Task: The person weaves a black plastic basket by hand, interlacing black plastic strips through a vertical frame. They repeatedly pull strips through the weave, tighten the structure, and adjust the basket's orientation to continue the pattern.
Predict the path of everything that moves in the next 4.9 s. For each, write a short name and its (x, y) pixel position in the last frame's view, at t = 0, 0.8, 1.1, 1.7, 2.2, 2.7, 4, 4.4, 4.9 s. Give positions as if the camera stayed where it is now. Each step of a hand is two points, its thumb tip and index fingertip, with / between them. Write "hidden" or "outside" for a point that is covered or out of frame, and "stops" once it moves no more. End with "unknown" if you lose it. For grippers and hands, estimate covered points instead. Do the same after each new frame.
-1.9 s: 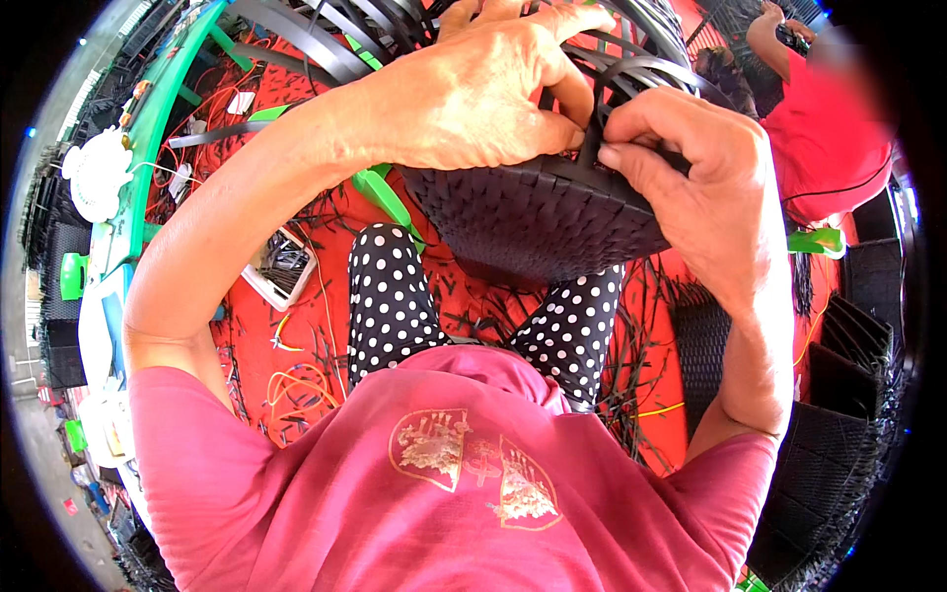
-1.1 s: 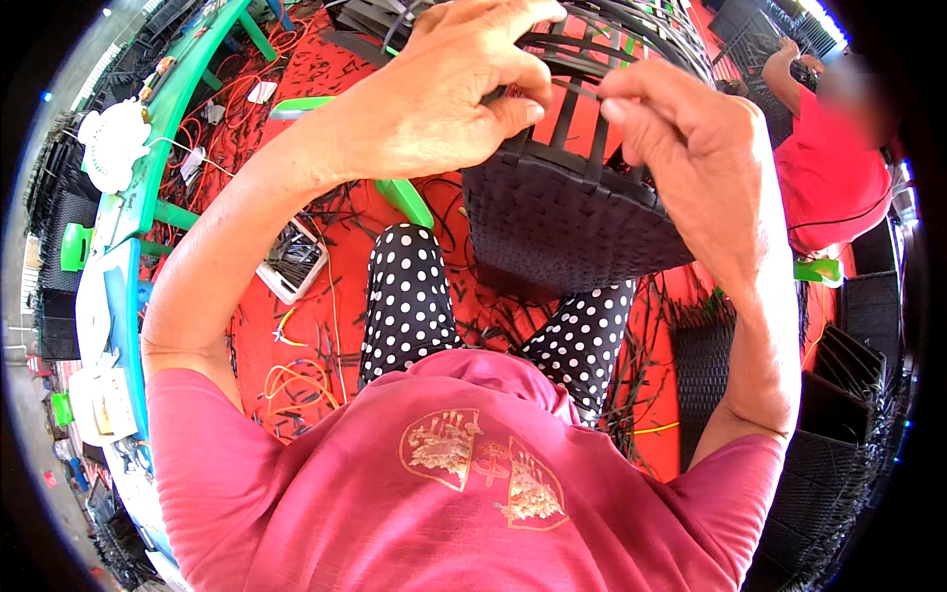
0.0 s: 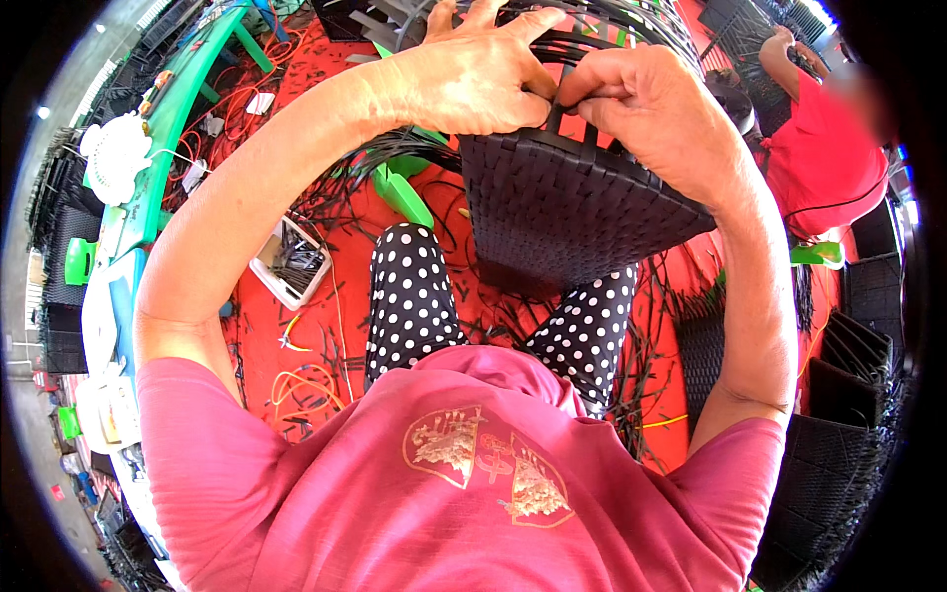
black woven plastic basket: (577, 160) (559, 148) (561, 147) (557, 142) (558, 143) (556, 137) (583, 128) (569, 128) (565, 126)
black plastic strip: (562, 107) (520, 36) (497, 65) (510, 102) (512, 104) (519, 109) (382, 103) (377, 98) hidden
left hand: (533, 105)/(534, 89) (513, 14)/(507, 39) (456, 76)/(456, 78) (450, 88)/(463, 89) (453, 86)/(464, 89) (459, 99)/(473, 101) (154, 121)/(160, 117) (237, 119)/(257, 99) (419, 75)/(429, 56)
right hand: (589, 110)/(570, 105) (533, 37)/(523, 33) (533, 74)/(530, 74) (523, 95)/(521, 100) (524, 98)/(518, 101) (527, 106)/(516, 108) (536, 220)/(511, 175) (622, 205)/(623, 176) (660, 176)/(658, 152)

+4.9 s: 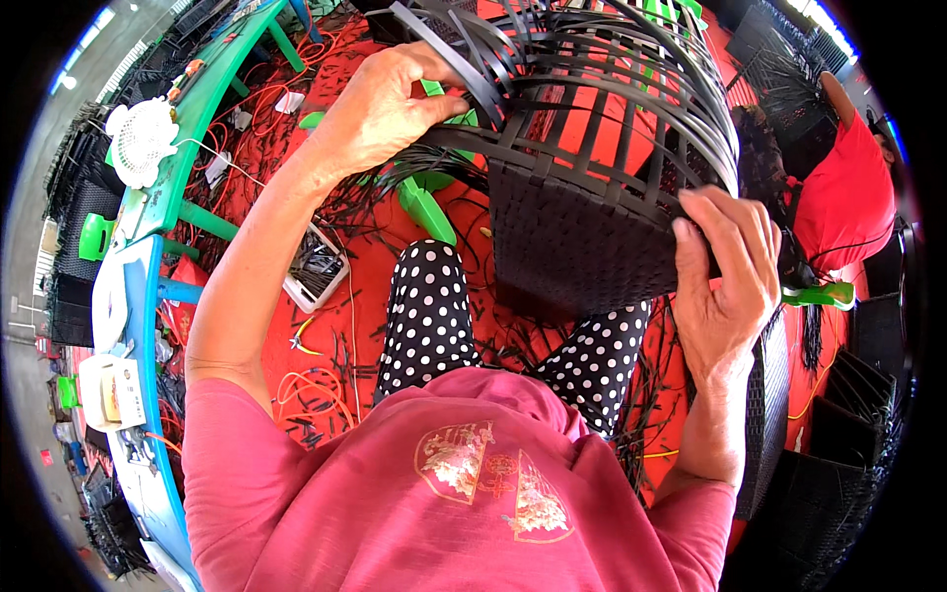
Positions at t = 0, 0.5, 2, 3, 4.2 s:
black woven plastic basket: (599, 163) (587, 160) (648, 212) (648, 212) (632, 190)
black plastic strip: (481, 81) (501, 61) (693, 225) (657, 347) (733, 214)
left hand: (458, 98)/(469, 79) (409, 46)/(421, 44) (609, 216)/(579, 205) (622, 350)/(625, 336) (656, 178)/(625, 155)
right hand: (687, 221)/(688, 198) (587, 105)/(577, 81) (779, 278)/(773, 248) (665, 367)/(672, 347) (772, 230)/(753, 218)

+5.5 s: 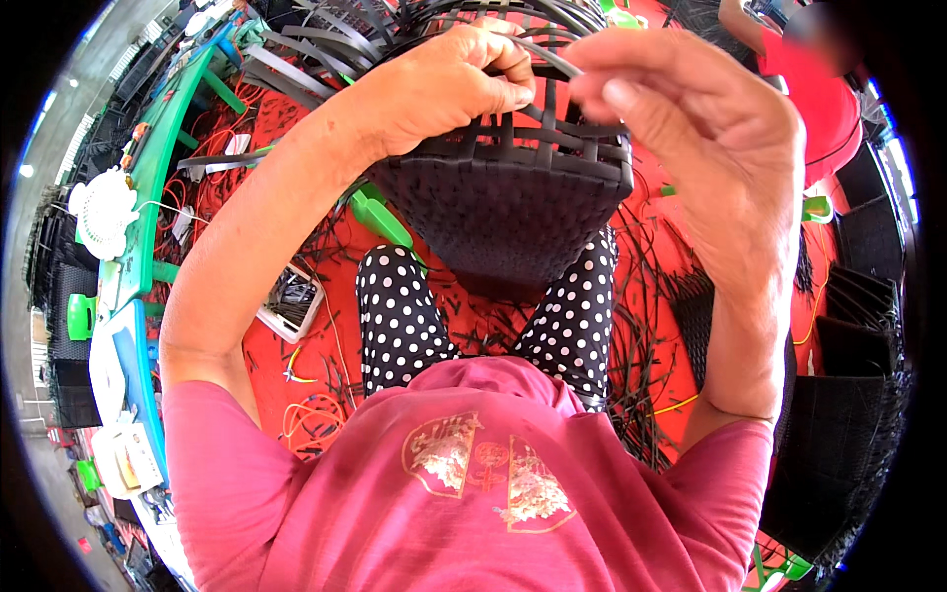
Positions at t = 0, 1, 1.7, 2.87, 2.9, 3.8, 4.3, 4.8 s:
black woven plastic basket: (506, 155) (512, 146) (512, 149) (517, 152) (517, 152) (497, 147) (525, 142) (540, 142)
black plastic strip: (550, 59) (557, 91) (526, 96) (472, 90) (473, 91) (351, 62) (376, 111) hidden
left hand: (530, 100)/(529, 108) (475, 85)/(479, 69) (490, 82)/(488, 86) (429, 106)/(446, 94) (431, 104)/(447, 94) (96, 51)/(130, 29) (194, 135)/(186, 115) (583, 245)/(594, 120)
right hand: (608, 82)/(579, 52) (587, 102)/(587, 103) (548, 82)/(537, 76) (490, 90)/(504, 95) (489, 89)/(499, 96) (421, 27)/(417, 17) (782, 194)/(803, 164) (603, 206)/(651, 162)

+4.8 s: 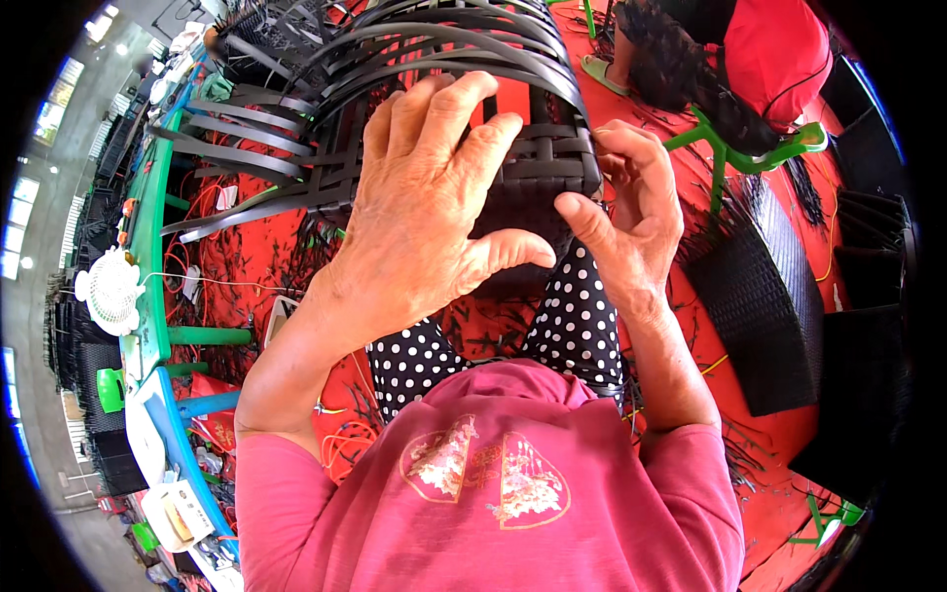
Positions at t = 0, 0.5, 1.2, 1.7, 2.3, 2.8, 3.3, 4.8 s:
black woven plastic basket: (473, 148) (469, 129) (454, 149) (449, 158) (455, 163) (439, 144) (436, 148) (424, 131)
left hand: (538, 249)/(514, 111) (502, 148)/(486, 130) (522, 237)/(486, 121) (504, 220)/(478, 126) (501, 217)/(502, 152) (406, 230)/(361, 151) (404, 233)/(360, 157) (373, 219)/(359, 171)
right hand: (548, 202)/(597, 137) (526, 218)/(576, 157) (520, 225)/(568, 140) (513, 220)/(552, 137) (533, 219)/(551, 156) (480, 217)/(477, 147) (449, 217)/(459, 147) (403, 222)/(401, 174)

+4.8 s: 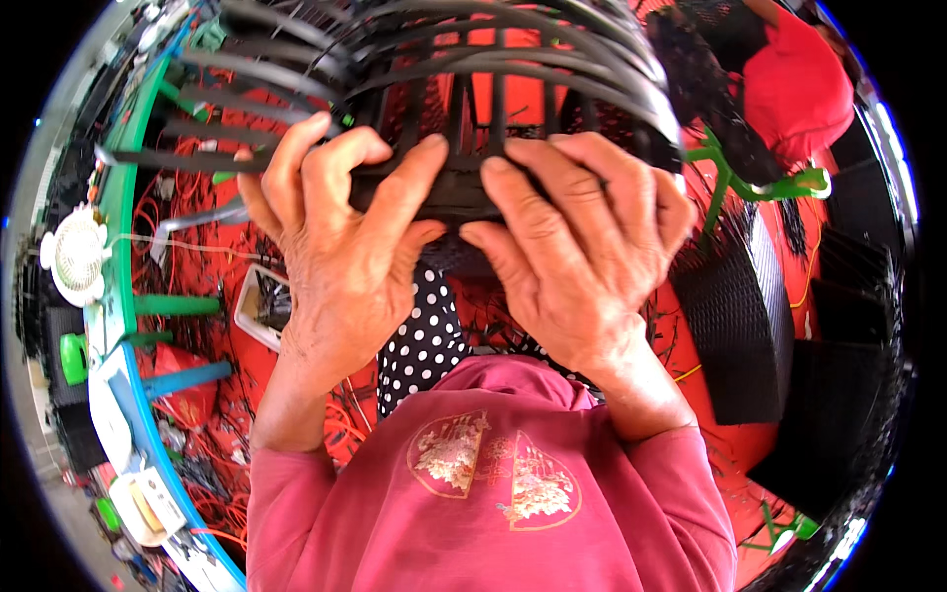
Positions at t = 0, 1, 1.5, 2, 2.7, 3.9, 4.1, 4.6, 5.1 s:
black woven plastic basket: (500, 118) (529, 150) (529, 150) (529, 150) (529, 150) (545, 164) (548, 180) (532, 163) (528, 170)
black plastic strip: hidden (720, 14) (757, 206) (762, 152) (715, 164) (660, 156) (626, 54) (629, 130) (575, 118)
left hand: (441, 217)/(428, 154) outside (582, 121)/(552, 103) (693, 92)/(663, 83) (626, 122)/(612, 114) (603, 114)/(598, 102) (607, 37)/(580, 70) (542, 122)/(540, 111) (500, 92)/(513, 84)
right hand: (486, 230)/(506, 176) (777, 97)/(730, 80) (837, 192)/(794, 169) (792, 225)/(782, 201) (743, 195)/(729, 171) (720, 128)/(716, 106) (684, 104)/(656, 68) (668, 128)/(667, 119) (631, 117)/(618, 108)

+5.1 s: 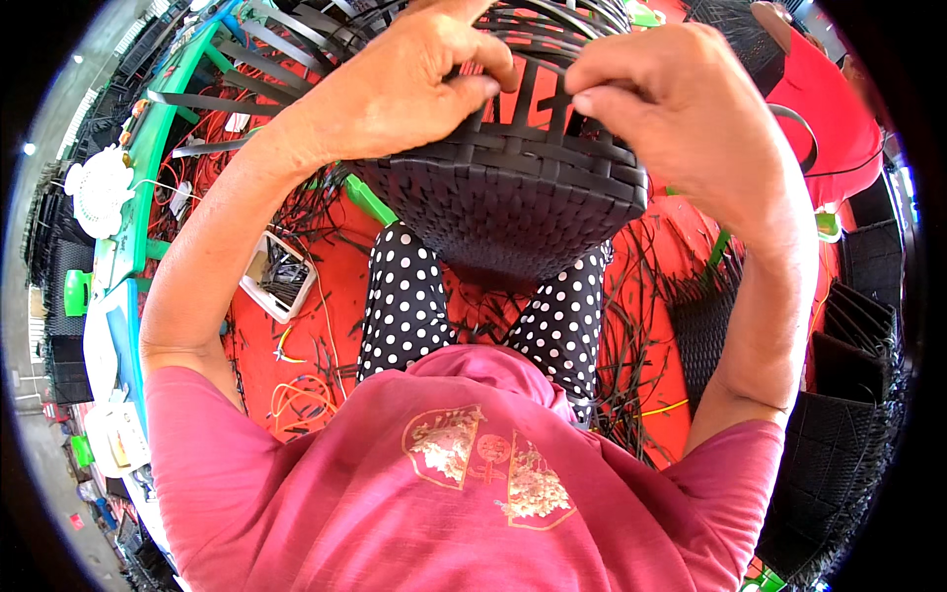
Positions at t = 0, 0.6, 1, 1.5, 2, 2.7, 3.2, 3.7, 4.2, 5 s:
black woven plastic basket: (506, 148) (486, 143) (487, 140) (492, 138) (477, 133) (490, 129) (485, 133) (462, 129) (498, 123) (527, 130)
black plastic strip: (547, 102) (503, 42) (472, 95) (460, 78) (393, 40) (409, 92) (385, 88) (330, 80) (279, 103) hidden
left hand: (487, 78)/(502, 74) (502, 43)/(491, 51) (437, 83)/(427, 76) (438, 85)/(440, 74) (375, 65)/(375, 70) (374, 86)/(379, 88) (364, 91)/(374, 86) (293, 72)/(291, 83) (84, 279)/(87, 279) (542, 80)/(560, 65)
right hand: (591, 98)/(584, 93) (543, 62)/(532, 47) (494, 58)/(493, 52) (478, 51)/(477, 46) (445, 50)/(441, 41) (443, 85)/(443, 86) (404, 87)/(405, 77) (395, 159)/(393, 89) (448, 246)/(403, 203) (636, 125)/(642, 112)

